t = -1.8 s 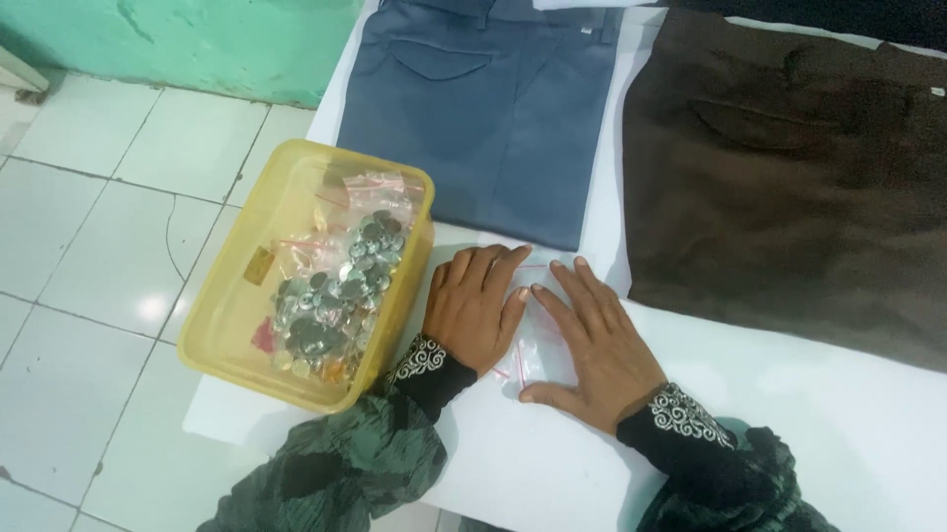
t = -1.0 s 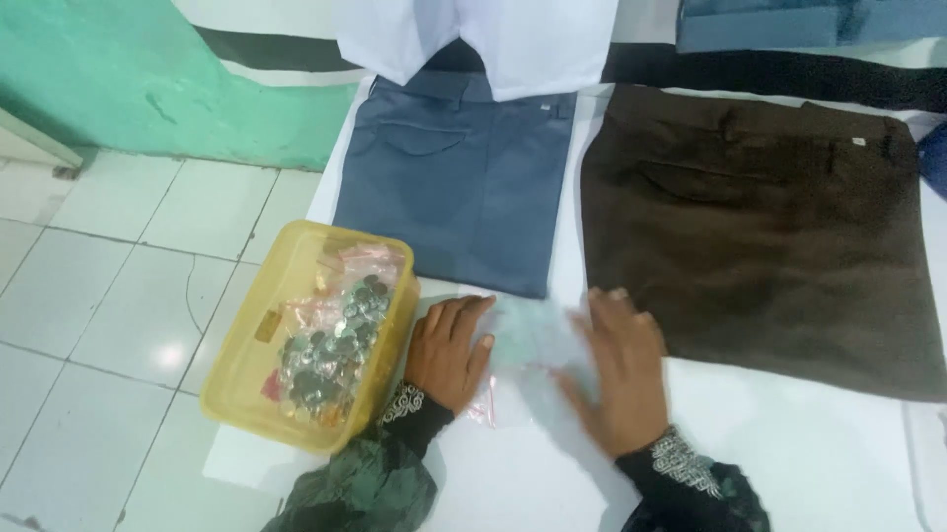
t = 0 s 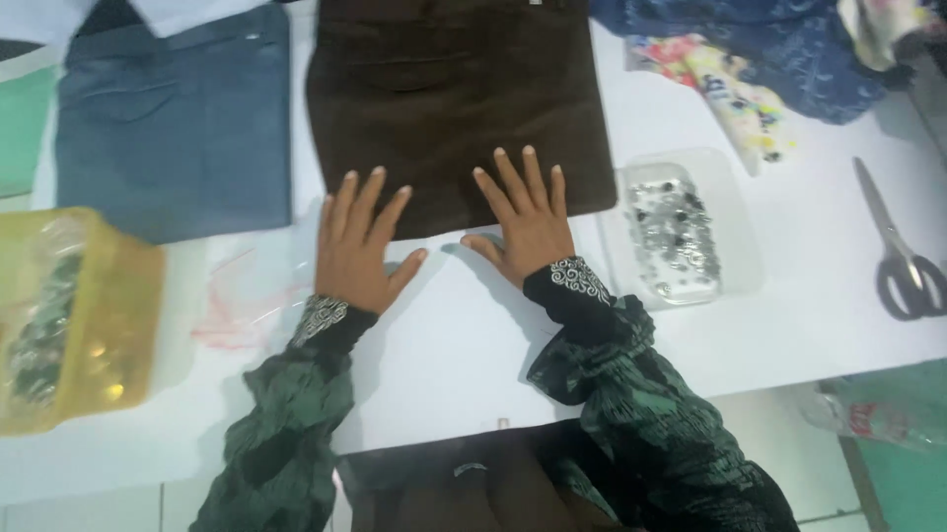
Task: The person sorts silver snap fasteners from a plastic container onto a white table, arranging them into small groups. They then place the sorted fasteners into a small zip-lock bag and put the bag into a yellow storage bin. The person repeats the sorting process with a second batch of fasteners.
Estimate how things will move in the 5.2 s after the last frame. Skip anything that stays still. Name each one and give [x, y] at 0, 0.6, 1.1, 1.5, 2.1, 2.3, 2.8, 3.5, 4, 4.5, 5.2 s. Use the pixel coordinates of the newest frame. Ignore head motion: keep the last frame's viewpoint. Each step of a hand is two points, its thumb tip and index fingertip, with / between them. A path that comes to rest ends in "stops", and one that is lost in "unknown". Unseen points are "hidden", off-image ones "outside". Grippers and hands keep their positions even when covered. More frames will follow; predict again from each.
small black buttons: [684, 207] [684, 207] [684, 207] [684, 207] [684, 207] [684, 207] [684, 207] [684, 207] [721, 210] [719, 213] hidden
left hand: [425, 250]/[406, 189] [484, 220]/[484, 172] [498, 217]/[492, 171] [659, 225]/[672, 215] [659, 195]/[659, 210] [660, 194]/[659, 208] [666, 202]/[687, 193] [725, 187]/[736, 174] [691, 199]/[687, 205] [678, 207]/[678, 202] [720, 162]/[726, 161]
right hand: [463, 238]/[476, 171] [497, 220]/[509, 165] [641, 210]/[649, 160] [697, 205]/[673, 185] [730, 193]/[718, 185] [750, 188]/[731, 184] [720, 207]/[704, 208] [760, 171]/[747, 165] [721, 186]/[745, 184] [728, 192]/[741, 189] [812, 162]/[808, 163]

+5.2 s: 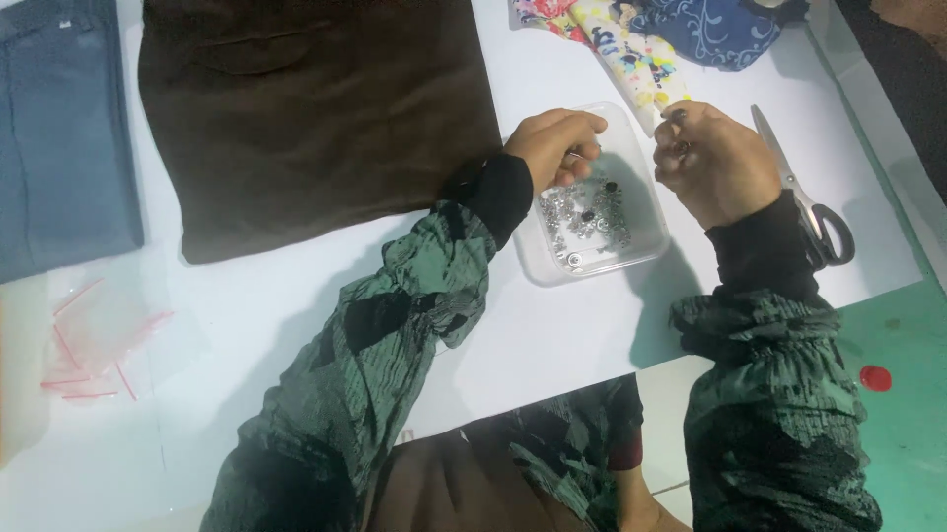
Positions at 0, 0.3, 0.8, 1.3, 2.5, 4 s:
small black buttons: hidden hidden hidden hidden [337, 283] [379, 303]
left hand: [591, 133]/[603, 129] [594, 201]/[595, 199] [584, 193]/[577, 198] [586, 208]/[575, 208] [337, 280]/[341, 268] [374, 333]/[367, 272]
right hand: [679, 125]/[677, 127] [640, 155]/[630, 148] [618, 186]/[619, 174] [620, 184]/[632, 182] [373, 303]/[370, 296] [536, 264]/[528, 250]

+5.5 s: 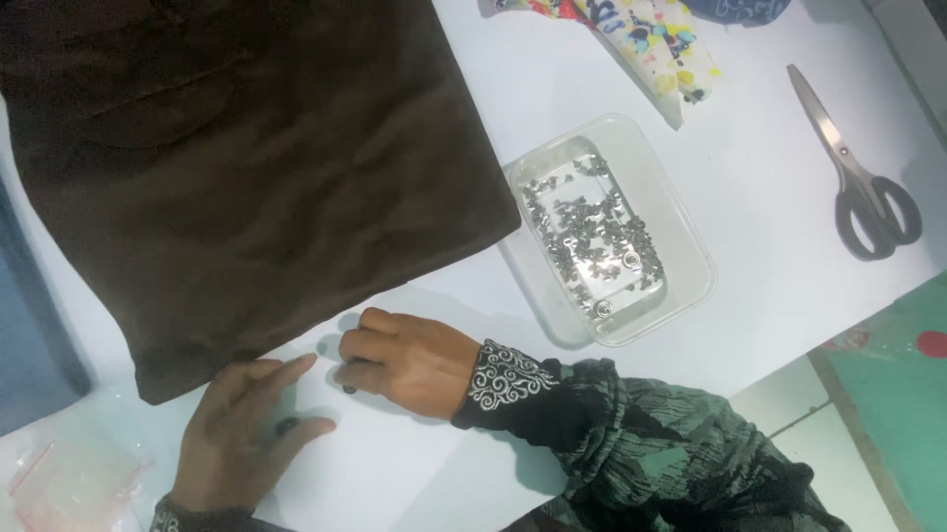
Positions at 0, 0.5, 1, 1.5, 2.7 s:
small black buttons: [348, 387] [337, 382] [322, 396] [319, 406] [339, 401]
left hand: [328, 420]/[305, 364] [327, 452]/[287, 351] [318, 424]/[293, 372] [326, 430]/[299, 379] [348, 413]/[302, 348]
right hand: [354, 371]/[340, 372] [351, 386]/[305, 364] [335, 413]/[289, 400] [337, 421]/[297, 413] [297, 420]/[287, 390]

